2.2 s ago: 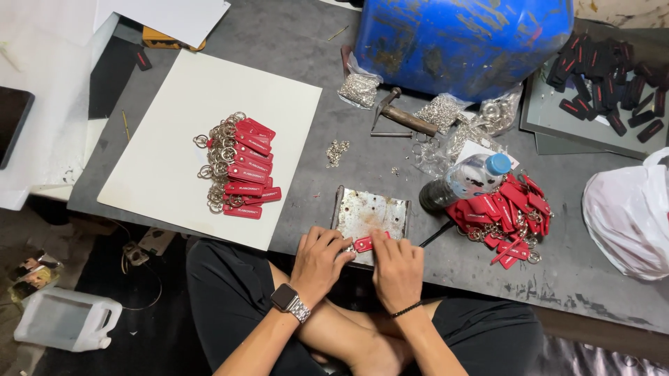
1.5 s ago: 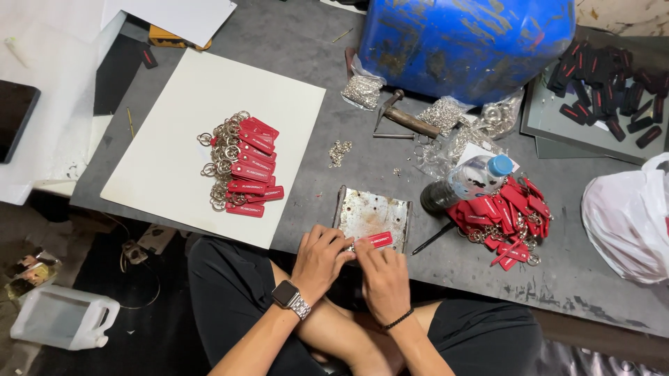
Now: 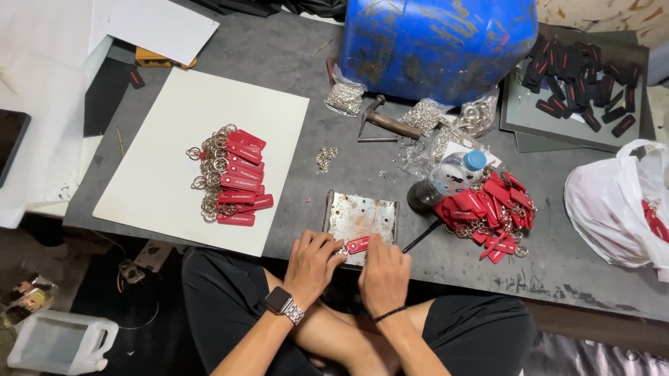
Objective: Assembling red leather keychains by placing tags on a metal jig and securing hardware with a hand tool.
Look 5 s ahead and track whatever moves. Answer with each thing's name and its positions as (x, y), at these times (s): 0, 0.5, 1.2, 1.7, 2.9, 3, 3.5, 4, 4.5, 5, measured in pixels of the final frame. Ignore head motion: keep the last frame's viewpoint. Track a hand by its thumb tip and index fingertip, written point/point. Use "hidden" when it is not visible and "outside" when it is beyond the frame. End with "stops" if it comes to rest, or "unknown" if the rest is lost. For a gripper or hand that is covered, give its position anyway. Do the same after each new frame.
red leather keychain with metal ring: (359, 245) (363, 246) (363, 264) (357, 267) (352, 263) (351, 262) (311, 260) (244, 225) (238, 176) (243, 164)
small tan wiping pad: hidden (368, 274) (385, 254) (379, 256) (380, 249) (380, 249) (342, 245) (277, 213) (266, 170) (288, 189)
left hand: (343, 254)/(340, 243) (342, 258)/(340, 244) (338, 273)/(339, 250) (334, 274)/(334, 252) (330, 274)/(329, 253) (328, 274)/(328, 253) (292, 273)/(290, 252) (229, 235)/(222, 216) (223, 182)/(218, 165) (217, 198)/(210, 182)
right hand: (370, 255)/(375, 232) (374, 296)/(366, 275) (397, 266)/(389, 245) (392, 268)/(385, 247) (394, 261)/(385, 243) (392, 260)/(384, 242) (353, 255)/(345, 239) (290, 220)/(282, 206) (275, 174)/(273, 160) (298, 196)/(294, 182)

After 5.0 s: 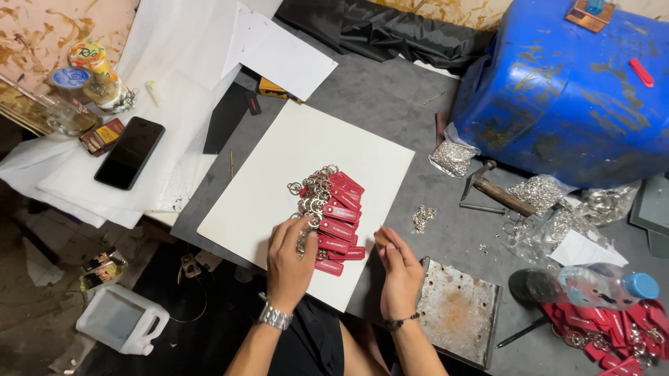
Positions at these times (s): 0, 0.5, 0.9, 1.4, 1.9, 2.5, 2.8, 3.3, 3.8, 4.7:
red leather keychain with metal ring: hidden hidden (612, 357) (606, 353) (532, 336) (454, 295) (455, 300) (458, 295) (438, 291) (438, 291)
small tan wiping pad: (380, 236) (439, 319) (541, 367) outside (576, 368) (502, 342) (497, 344) (492, 339) (562, 331) (542, 326)
left hand: (314, 235)/(310, 217) (413, 330)/(420, 319) (517, 362)/(525, 355) (591, 364)/(585, 348) (518, 343)/(520, 335) (452, 327)/(449, 318) (442, 298)/(447, 287) (446, 304)/(448, 292) (556, 305)/(556, 260) (536, 301)/(537, 282)
right hand: (390, 247)/(387, 230) (449, 338)/(442, 314) outside/(545, 363) outside outside/(582, 364) (517, 364)/(509, 337) (511, 364)/(500, 338) (506, 359)/(495, 334) (573, 350)/(565, 324) (554, 345)/(540, 320)

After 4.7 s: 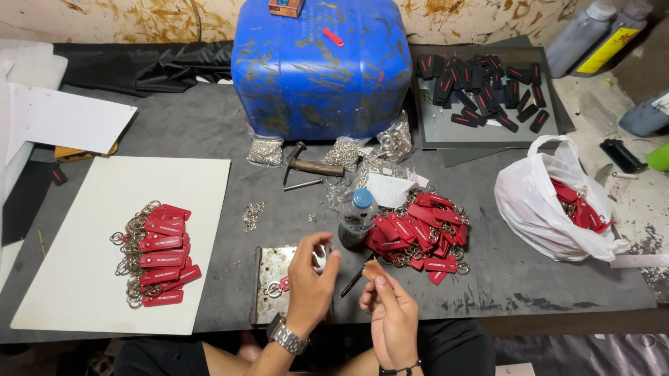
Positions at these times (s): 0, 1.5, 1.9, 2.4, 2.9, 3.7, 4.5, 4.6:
red leather keychain with metal ring: (285, 283) (285, 283) (285, 283) (295, 280) (305, 276) stops
clear plastic bottle with blue cap: (356, 219) (324, 249) (349, 217) (346, 200) (354, 205) stops
small tan wiping pad: (371, 270) (388, 259) (390, 258) (376, 284) (337, 279) (301, 273) hidden hidden
left hand: (336, 255)/(333, 239) (336, 268)/(355, 227) (354, 239)/(349, 192) (367, 226)/(333, 174) (286, 295)/(283, 275) (290, 293)/(288, 282) stops
right hand: (381, 282)/(371, 266) (392, 271)/(384, 252) (397, 272)/(393, 269) (383, 295)/(373, 279) (340, 296)/(336, 281) (308, 286)/(301, 262) (298, 296)/(289, 276) (310, 287)/(302, 268)

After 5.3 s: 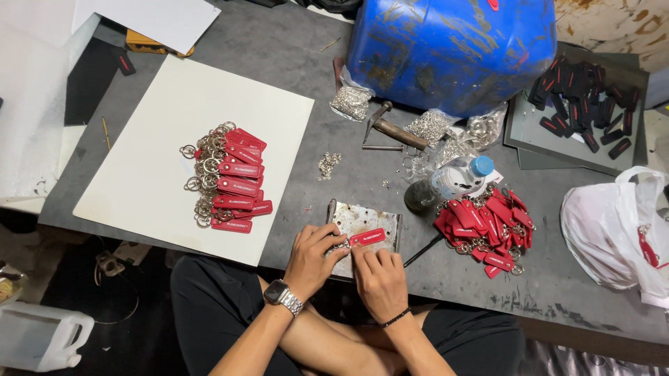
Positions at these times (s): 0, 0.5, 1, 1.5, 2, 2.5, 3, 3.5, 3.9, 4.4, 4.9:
small tan wiping pad: (358, 250) hidden hidden hidden hidden hidden hidden hidden hidden (361, 255) (394, 262)
right hand: (357, 262)/(356, 240) (354, 248)/(348, 238) (377, 243)/(379, 224) (380, 250)/(384, 229) (357, 253)/(353, 231) (361, 246)/(359, 230) (354, 254)/(354, 234) (385, 244)/(389, 226) (357, 260)/(360, 240) (364, 274)/(359, 259) (402, 276)/(398, 261)

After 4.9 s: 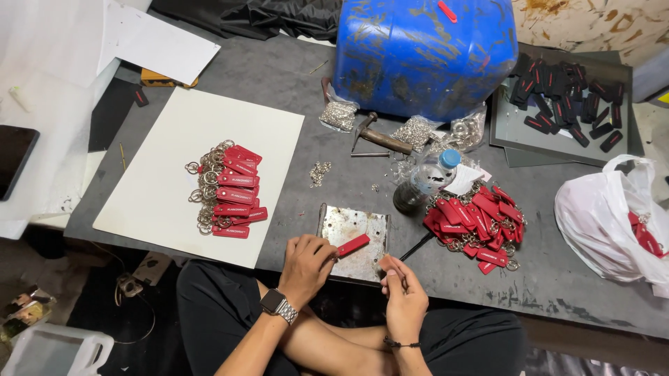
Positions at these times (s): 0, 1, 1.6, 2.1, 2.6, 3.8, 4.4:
small tan wiping pad: (385, 262) hidden hidden (360, 245) hidden (346, 253) hidden
right hand: (393, 275)/(389, 261) (344, 260)/(338, 241) (351, 260)/(344, 239) (362, 260)/(358, 239) (348, 267)/(347, 244) stops

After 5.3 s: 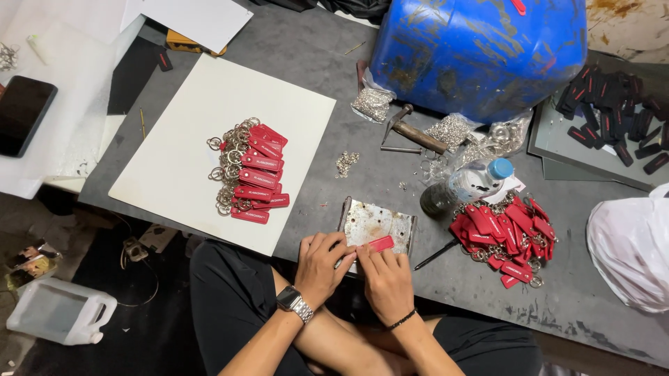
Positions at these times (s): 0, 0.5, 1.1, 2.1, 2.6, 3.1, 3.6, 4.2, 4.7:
small tan wiping pad: hidden hidden (416, 262) (385, 235) hidden hidden hidden (384, 234) (377, 233)
right hand: (364, 265)/(361, 242) (390, 253)/(389, 234) (424, 273)/(420, 259) (388, 244)/(386, 233) (376, 245)/(374, 231) (369, 260)/(366, 241) (363, 268)/(363, 246) (383, 247)/(383, 234) (375, 243)/(373, 232)

